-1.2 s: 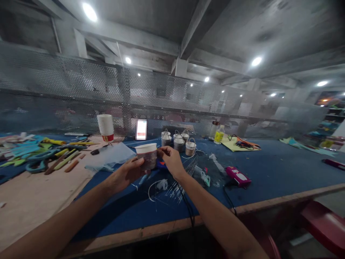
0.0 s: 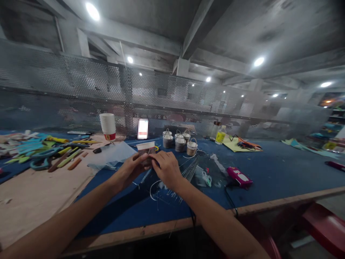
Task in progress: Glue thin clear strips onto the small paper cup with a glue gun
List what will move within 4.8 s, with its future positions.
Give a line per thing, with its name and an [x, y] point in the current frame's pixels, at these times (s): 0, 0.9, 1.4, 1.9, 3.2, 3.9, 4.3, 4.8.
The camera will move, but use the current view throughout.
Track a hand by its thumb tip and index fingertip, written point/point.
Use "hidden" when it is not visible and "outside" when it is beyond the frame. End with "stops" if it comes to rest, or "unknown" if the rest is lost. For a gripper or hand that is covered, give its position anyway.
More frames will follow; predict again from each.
small paper cup: [146, 152] [146, 152] [142, 147] [144, 151] stops
blue hot glue gun: [158, 164] [159, 162] [172, 148] [164, 151] [165, 155] [166, 153] stops
left hand: [151, 154]/[155, 150] [146, 153]/[152, 149] [141, 149]/[145, 145] [145, 150]/[149, 150] stops
right hand: [152, 160]/[148, 156] [160, 168]/[164, 162] [171, 151]/[172, 149] [158, 157]/[158, 156] [158, 160]/[162, 160] [159, 159]/[162, 157] stops

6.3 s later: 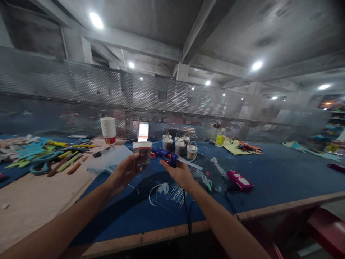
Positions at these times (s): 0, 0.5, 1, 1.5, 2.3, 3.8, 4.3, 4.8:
blue hot glue gun: [167, 156] [168, 156] [166, 157] [168, 157] [169, 156] [163, 166] stops
left hand: [140, 152]/[147, 151] [140, 153]/[147, 150] [141, 154]/[148, 152] [140, 153]/[148, 151] [139, 153]/[145, 149] [151, 160]/[154, 152] [149, 159]/[153, 152] [147, 160]/[154, 154]
right hand: [160, 161]/[161, 158] [160, 161]/[161, 157] [159, 162]/[161, 162] [160, 162]/[161, 159] [161, 159]/[164, 161] [150, 164]/[152, 163] [157, 154]/[159, 155] [159, 152]/[160, 154]

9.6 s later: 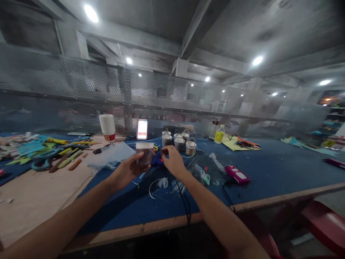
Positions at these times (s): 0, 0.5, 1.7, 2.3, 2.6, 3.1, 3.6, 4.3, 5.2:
small paper cup: [144, 154] [143, 153] [142, 154] [137, 151] [139, 150] stops
blue hot glue gun: [157, 160] [157, 160] [157, 159] [166, 150] [173, 142] [166, 153] stops
right hand: [162, 153]/[161, 151] [159, 151]/[158, 150] [161, 160]/[161, 154] [168, 154]/[170, 152] [170, 147]/[170, 149] [157, 158]/[160, 158] [157, 160]/[162, 160] stops

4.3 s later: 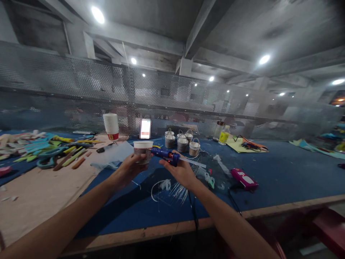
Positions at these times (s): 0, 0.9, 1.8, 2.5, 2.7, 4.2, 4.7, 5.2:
blue hot glue gun: [168, 156] [169, 156] [169, 156] [169, 155] [169, 155] [171, 155] [174, 152] [166, 158]
left hand: [149, 155]/[151, 152] [148, 155]/[151, 150] [146, 154]/[150, 149] [146, 154]/[150, 150] [146, 154]/[150, 149] [143, 153]/[149, 149] stops
right hand: [160, 161]/[168, 161] [160, 161]/[166, 160] [161, 160]/[165, 160] [161, 161]/[165, 160] [161, 160]/[165, 159] [162, 160]/[166, 160] [165, 155]/[168, 161] [169, 163]/[171, 157]

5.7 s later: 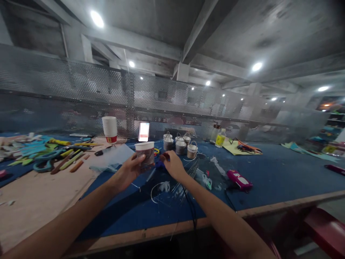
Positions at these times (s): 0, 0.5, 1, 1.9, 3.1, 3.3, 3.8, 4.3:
small paper cup: [145, 154] [148, 155] [150, 157] [151, 159] [152, 158] stops
left hand: [148, 156]/[151, 150] [152, 159]/[154, 152] stops
right hand: [160, 157]/[161, 158] [156, 158]/[159, 159] [162, 154]/[163, 154] [163, 153]/[162, 155] [167, 148]/[164, 154] [164, 152]/[163, 153] [162, 153]/[163, 155] [166, 152]/[165, 154]

